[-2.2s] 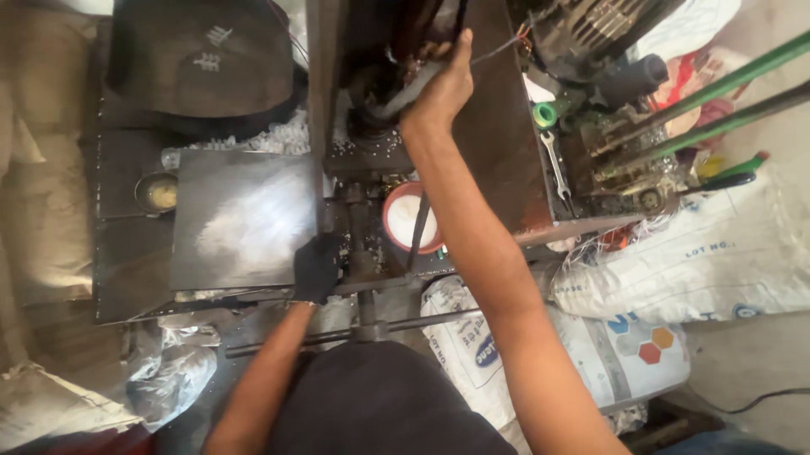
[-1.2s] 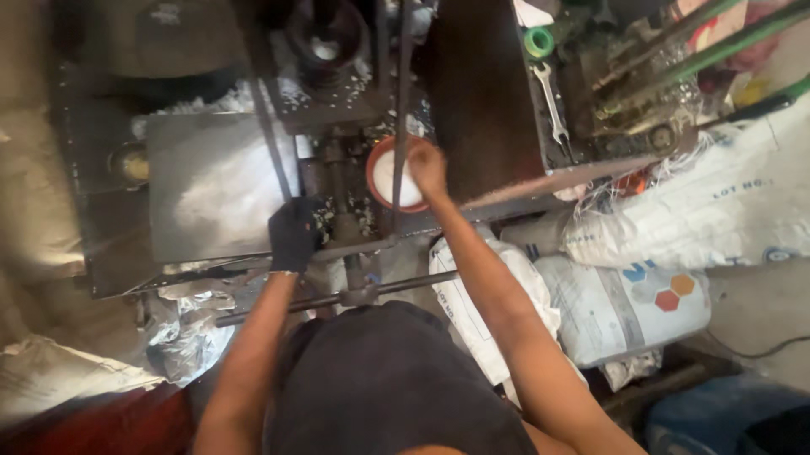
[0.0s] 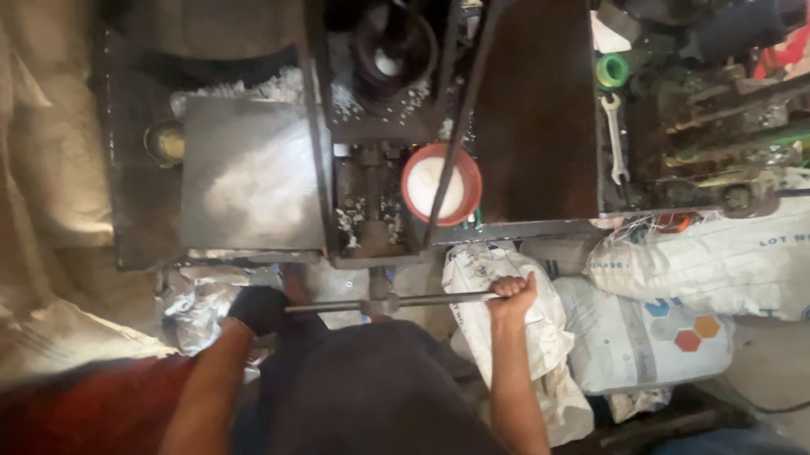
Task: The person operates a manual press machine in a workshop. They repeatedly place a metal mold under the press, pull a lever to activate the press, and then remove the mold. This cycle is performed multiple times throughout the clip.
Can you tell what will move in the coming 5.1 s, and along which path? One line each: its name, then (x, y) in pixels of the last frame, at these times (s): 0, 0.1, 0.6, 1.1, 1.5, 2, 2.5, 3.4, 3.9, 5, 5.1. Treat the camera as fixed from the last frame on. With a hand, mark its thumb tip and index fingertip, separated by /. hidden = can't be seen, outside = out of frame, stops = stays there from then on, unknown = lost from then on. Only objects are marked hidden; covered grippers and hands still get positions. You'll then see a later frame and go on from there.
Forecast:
metal mold block with pins: hidden hidden hidden hidden hidden hidden hidden (228, 162) (228, 162) (245, 149) (227, 157)
flat metal mold half: hidden hidden hidden hidden hidden hidden hidden (240, 180) (251, 195) hidden hidden
left hand: (291, 321)/(283, 315) (295, 322)/(287, 318) (288, 293)/(280, 294) (295, 261)/(312, 257) (240, 215)/(252, 217) (346, 143)/(335, 130) (326, 116)/(318, 98) (194, 218)/(199, 213) (249, 225)/(242, 193) (247, 158)/(254, 130) (230, 182)/(230, 135)
right hand: (535, 272)/(523, 288) (539, 267)/(525, 284) (541, 271)/(520, 295) (220, 318)/(223, 313) (232, 281)/(242, 278) (402, 134)/(397, 131) (389, 137)/(389, 138) (216, 194)/(260, 149) (229, 209)/(265, 162) (355, 192)/(361, 188) (355, 192)/(359, 188)

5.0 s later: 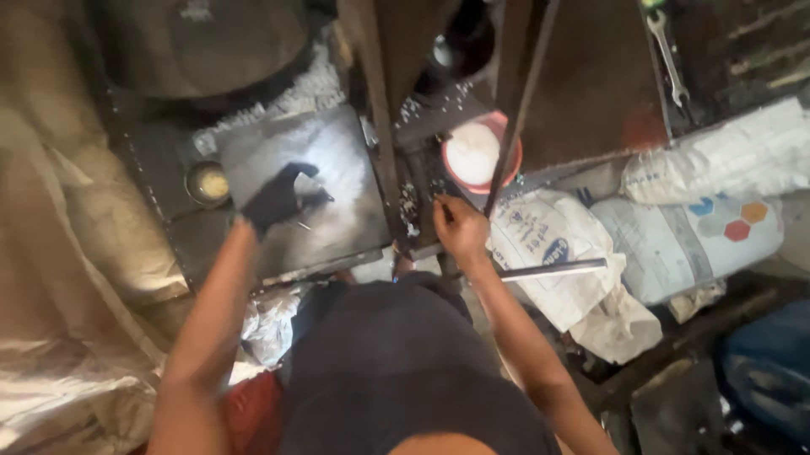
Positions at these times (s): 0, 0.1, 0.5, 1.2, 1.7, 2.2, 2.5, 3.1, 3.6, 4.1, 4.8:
metal mold block with pins: (308, 192) (296, 207) (313, 222) (336, 223) (334, 216) (303, 216) (306, 218) (310, 214) (312, 215) (312, 213) (298, 204)
white molded plastic piece: hidden hidden hidden hidden hidden hidden hidden (322, 220) (328, 224) (334, 229) (203, 48)
left hand: (317, 201)/(309, 171) (312, 230)/(293, 185) (313, 212)/(314, 200) (352, 240)/(333, 185) (331, 248)/(326, 190) (287, 191)/(286, 190) (287, 190)/(282, 189) (281, 184)/(280, 189) (291, 193)/(284, 196) (291, 191)/(284, 194) (309, 253)/(263, 214)
right hand: (437, 201)/(440, 196) (436, 201)/(438, 196) (439, 202)/(443, 196) (436, 210)/(438, 203) (437, 215)/(439, 208) (316, 221)/(321, 227) (321, 221)/(319, 224) (332, 226)/(329, 227) (325, 224)/(327, 233) (341, 239)/(340, 246) (291, 190)/(261, 148)

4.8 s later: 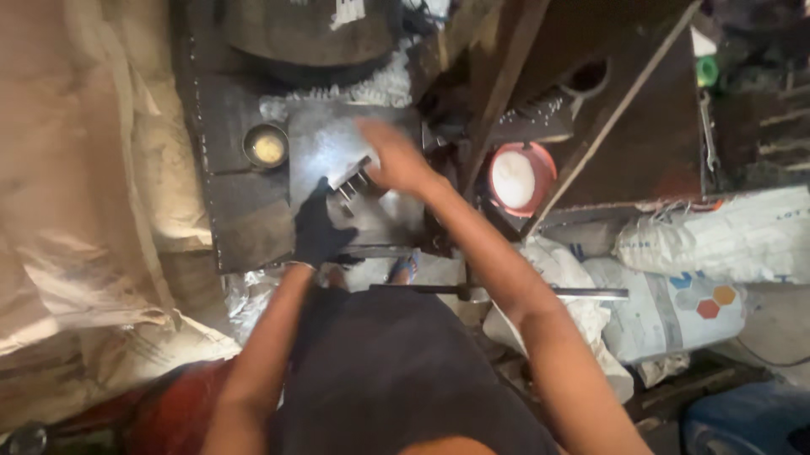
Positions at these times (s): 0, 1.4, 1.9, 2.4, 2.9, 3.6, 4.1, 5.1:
metal mold block with pins: (356, 183) (358, 189) (354, 188) (360, 183) (417, 144) hidden hidden hidden
flat metal mold half: hidden hidden (387, 211) (372, 193) (423, 154) hidden hidden hidden
left hand: (350, 232)/(322, 182) (437, 160)/(433, 145) (356, 230)/(349, 212) (376, 210)/(348, 169) (416, 171)/(405, 132) (460, 146)/(450, 121) (398, 166)/(400, 163) (362, 305)/(355, 297)
right hand: (367, 165)/(356, 118) (492, 210)/(492, 211) (388, 218)/(414, 190) (379, 196)/(387, 181) (494, 210)/(495, 208) (493, 210)/(494, 210) (512, 262)/(519, 258) (611, 267)/(590, 265)

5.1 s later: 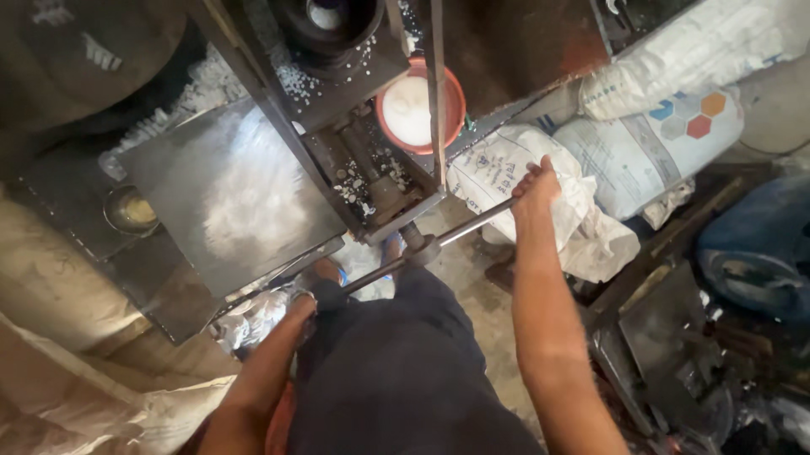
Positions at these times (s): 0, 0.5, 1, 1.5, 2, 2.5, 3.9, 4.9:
steel T-bar vise handle: (421, 250) (427, 256) (441, 274) (441, 274) (441, 274) (441, 274) (413, 265) (417, 260)
left hand: (327, 313)/(321, 306) (348, 305)/(347, 293) (365, 209)/(371, 201) (365, 211)/(373, 205) (368, 210)/(375, 204) (367, 210)/(373, 204) (351, 323)/(331, 327) (360, 291)/(345, 297)
right hand: (556, 163)/(535, 169) (544, 168)/(529, 175) (797, 24)/outside outside outside outside outside/(758, 10) (443, 310)/(440, 319)

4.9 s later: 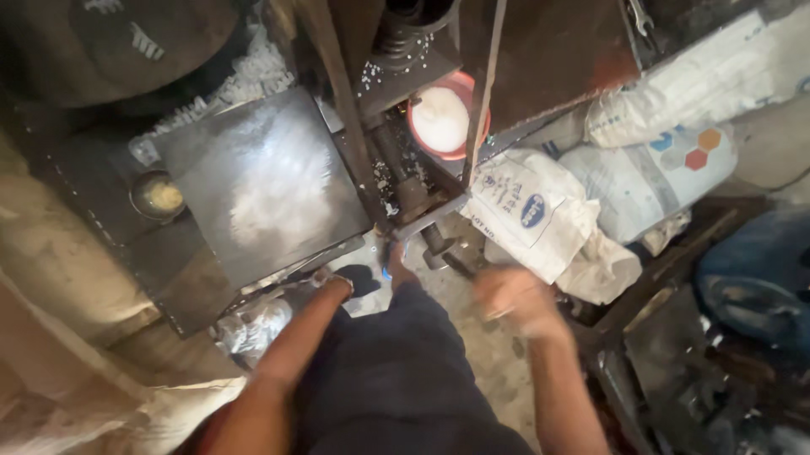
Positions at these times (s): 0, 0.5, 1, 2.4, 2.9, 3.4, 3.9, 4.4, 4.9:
metal mold block with pins: hidden hidden hidden (277, 195) (275, 197) (258, 193) (255, 202) (254, 189) (254, 189)
flat metal mold half: hidden hidden hidden (288, 205) (287, 207) (272, 204) (274, 210) (276, 198) (301, 183)
left hand: (378, 286)/(362, 292) (294, 230)/(299, 226) (337, 150)/(320, 133) (291, 219)/(248, 198) (288, 222)/(248, 196) (275, 213)/(232, 193) (248, 222)/(229, 214) (249, 264)/(248, 252) (311, 198)/(295, 184)
right hand: (491, 288)/(486, 299) (318, 302)/(321, 289) (413, 98)/(408, 99) (372, 101)/(375, 105) (370, 105)/(371, 108) (443, 89)/(442, 89) (355, 210)/(354, 202) (268, 228)/(287, 166) (357, 220)/(355, 206)

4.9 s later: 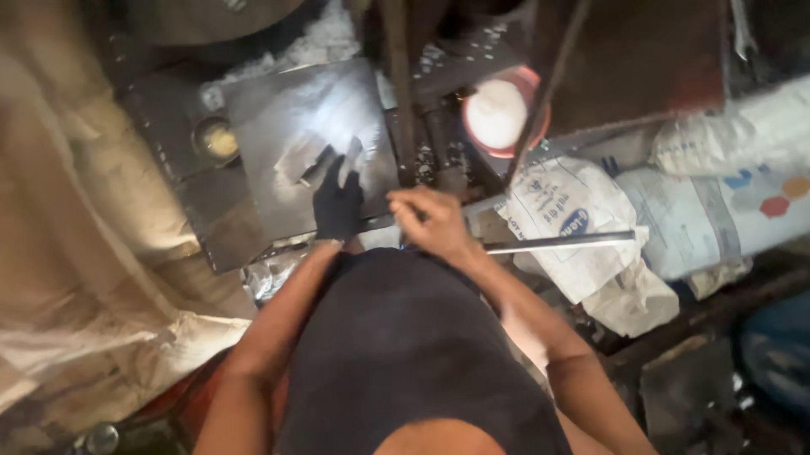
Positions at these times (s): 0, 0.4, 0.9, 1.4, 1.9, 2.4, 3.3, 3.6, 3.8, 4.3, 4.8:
metal mold block with pins: (310, 162) (310, 162) (314, 160) (321, 169) (355, 174) (324, 181) (316, 167) (304, 169) (306, 175) stops
white molded plastic piece: hidden hidden hidden hidden hidden hidden (333, 176) (346, 162) (284, 41) hidden hidden
left hand: (357, 174)/(345, 158) (392, 110)/(387, 97) (322, 162)/(322, 131) (326, 168)/(322, 147) (367, 191)/(357, 147) (327, 205)/(303, 142) (291, 146)/(292, 141) (272, 186)/(266, 167) (315, 209)/(272, 176) (316, 188)/(294, 180) (385, 173)/(367, 150)
right hand: (397, 203)/(398, 189) (466, 161)/(470, 156) (468, 164)/(471, 154) (463, 162)/(469, 168) (463, 164)/(469, 175) (434, 191)/(436, 183) (352, 185)/(348, 188) (361, 168)/(358, 171) (324, 97)/(316, 88) (310, 158)/(300, 153) (450, 174)/(452, 170)

